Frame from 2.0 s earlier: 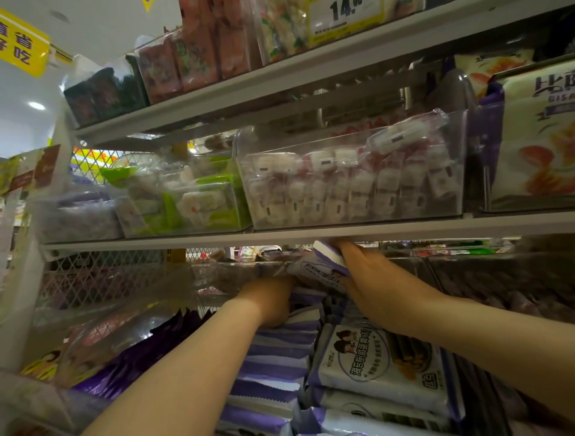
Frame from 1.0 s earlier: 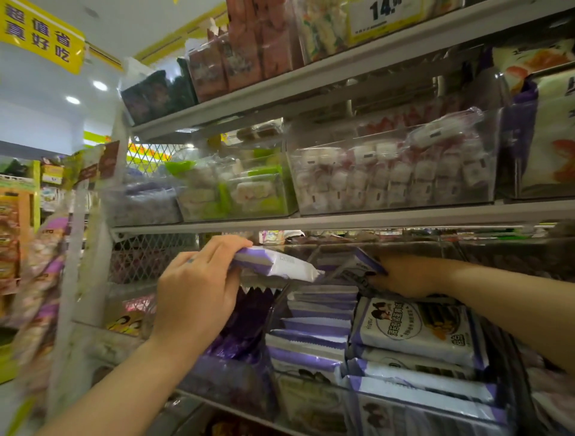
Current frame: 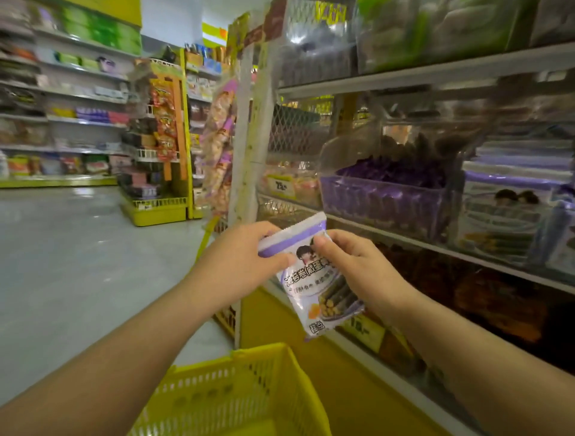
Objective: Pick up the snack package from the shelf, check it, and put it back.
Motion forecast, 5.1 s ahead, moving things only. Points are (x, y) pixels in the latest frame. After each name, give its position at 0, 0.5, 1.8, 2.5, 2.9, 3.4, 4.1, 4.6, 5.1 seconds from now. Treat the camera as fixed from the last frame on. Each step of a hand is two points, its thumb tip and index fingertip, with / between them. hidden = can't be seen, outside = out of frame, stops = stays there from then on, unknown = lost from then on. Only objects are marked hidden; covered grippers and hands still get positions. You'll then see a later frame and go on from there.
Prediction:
white and purple seaweed roll packet: (311, 277) (277, 304) (281, 298) (280, 286) (298, 295) (286, 291) (285, 284) (289, 279) (296, 290)
left hand: (300, 255)/(289, 250) (257, 273)/(267, 273) (265, 288)/(282, 288) (282, 285)/(289, 277) (287, 293)/(282, 264) (274, 291)/(276, 273) (277, 273)/(255, 245) (280, 267)/(254, 235) (295, 282)/(291, 261)
right hand: (314, 237)/(302, 246) (290, 273)/(274, 278) (303, 309)/(294, 316) (290, 312)/(282, 293) (304, 302)/(316, 264) (304, 293)/(290, 272) (302, 319)/(297, 272) (283, 322)/(296, 263) (301, 297)/(297, 276)

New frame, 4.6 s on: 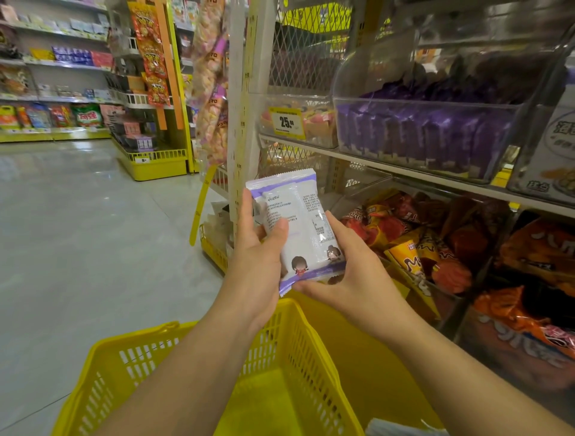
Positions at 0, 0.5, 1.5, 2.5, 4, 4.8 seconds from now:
white and purple seaweed roll packet: (297, 232) (306, 245) (304, 254) (329, 247) outside outside
left hand: (286, 218)/(253, 178) (305, 236)/(300, 210) (284, 236)/(303, 233) (327, 254)/(336, 227) outside outside
right hand: (290, 284)/(308, 211) (313, 255)/(308, 229) (307, 269)/(297, 236) (350, 251)/(340, 227) outside outside

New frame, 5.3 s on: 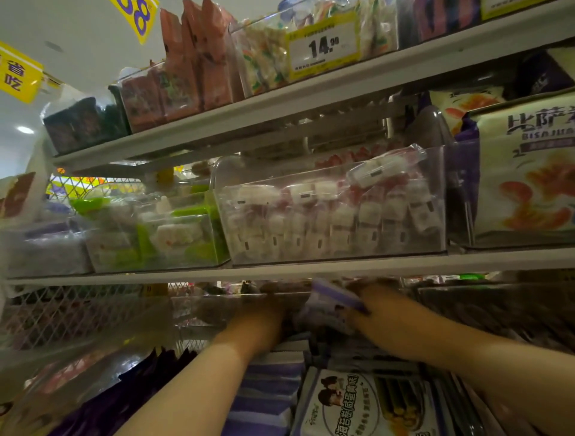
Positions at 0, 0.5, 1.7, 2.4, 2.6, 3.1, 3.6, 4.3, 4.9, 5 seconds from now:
white and purple seaweed roll packet: (331, 307) (325, 302) (310, 323) hidden hidden hidden hidden hidden hidden hidden
white and purple seaweed roll packet: hidden hidden (220, 340) outside hidden hidden outside outside outside outside
left hand: (290, 318)/(293, 302) (280, 326)/(292, 303) (172, 362)/(186, 321) outside unknown
right hand: (333, 311)/(330, 303) (345, 304)/(333, 287) (315, 339)/(306, 315) unknown

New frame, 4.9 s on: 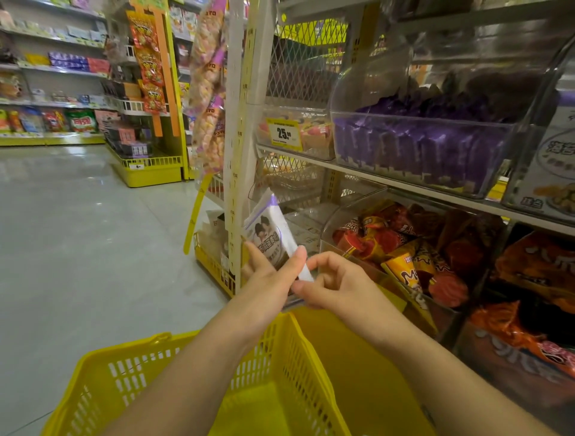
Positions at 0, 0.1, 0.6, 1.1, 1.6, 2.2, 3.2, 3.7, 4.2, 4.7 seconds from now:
white and purple seaweed roll packet: (277, 247) (280, 240) (305, 259) (288, 250) (288, 262) (300, 248) (294, 254) (375, 190) outside outside
left hand: (304, 247)/(251, 226) (305, 247)/(267, 217) (297, 264)/(303, 228) (272, 253)/(252, 219) (288, 252)/(283, 237) (315, 276)/(272, 216) (277, 235)/(278, 222) (370, 222)/(395, 179) outside outside
right hand: (290, 284)/(297, 272) (289, 287)/(294, 268) (310, 273)/(320, 234) (293, 291)/(297, 225) (297, 291)/(293, 251) (304, 275)/(312, 246) (295, 288)/(299, 248) (435, 195)/(447, 87) unknown

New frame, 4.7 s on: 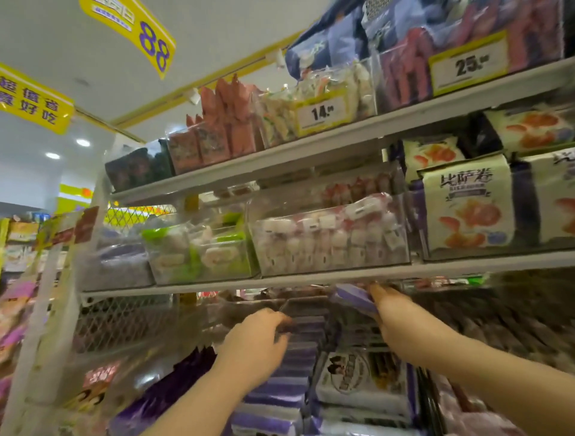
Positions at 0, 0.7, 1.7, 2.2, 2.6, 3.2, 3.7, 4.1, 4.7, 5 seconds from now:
white and purple seaweed roll packet: (356, 300) (336, 299) hidden hidden hidden hidden hidden hidden hidden hidden
white and purple seaweed roll packet: hidden hidden (249, 334) outside outside outside outside outside outside outside
left hand: (288, 329)/(295, 314) (308, 312)/(300, 300) (208, 304)/(217, 304) (78, 422)/(80, 412) outside outside outside outside outside outside
right hand: (368, 313)/(359, 291) (348, 296)/(341, 287) (316, 310)/(298, 298) outside/(98, 435) outside outside outside outside outside outside

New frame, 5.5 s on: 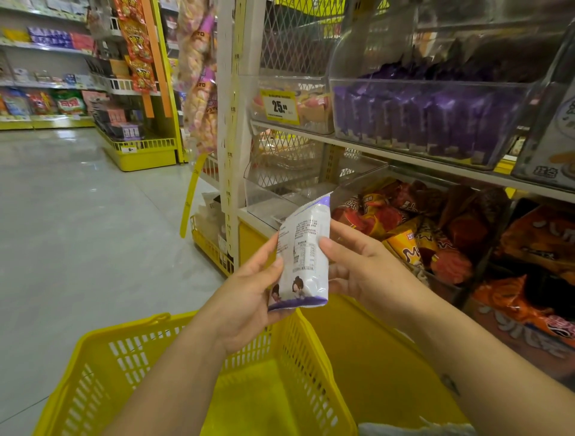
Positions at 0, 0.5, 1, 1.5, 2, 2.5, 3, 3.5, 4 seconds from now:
white and purple seaweed roll packet: (302, 254) (303, 237) (312, 225) (324, 225) (295, 248) (285, 255) (297, 251) (326, 234) outside
left hand: (287, 261)/(288, 230) (311, 269)/(288, 204) (321, 269)/(266, 203) (289, 267)/(287, 217) (286, 253)/(283, 231) (258, 235)/(269, 250) (296, 279)/(287, 234) (351, 259)/(351, 228) outside
right hand: (321, 242)/(304, 215) (320, 256)/(305, 226) (324, 246)/(309, 229) (332, 251)/(323, 231) (291, 290)/(290, 228) (282, 296)/(272, 229) (296, 286)/(288, 232) (350, 249)/(335, 211) outside

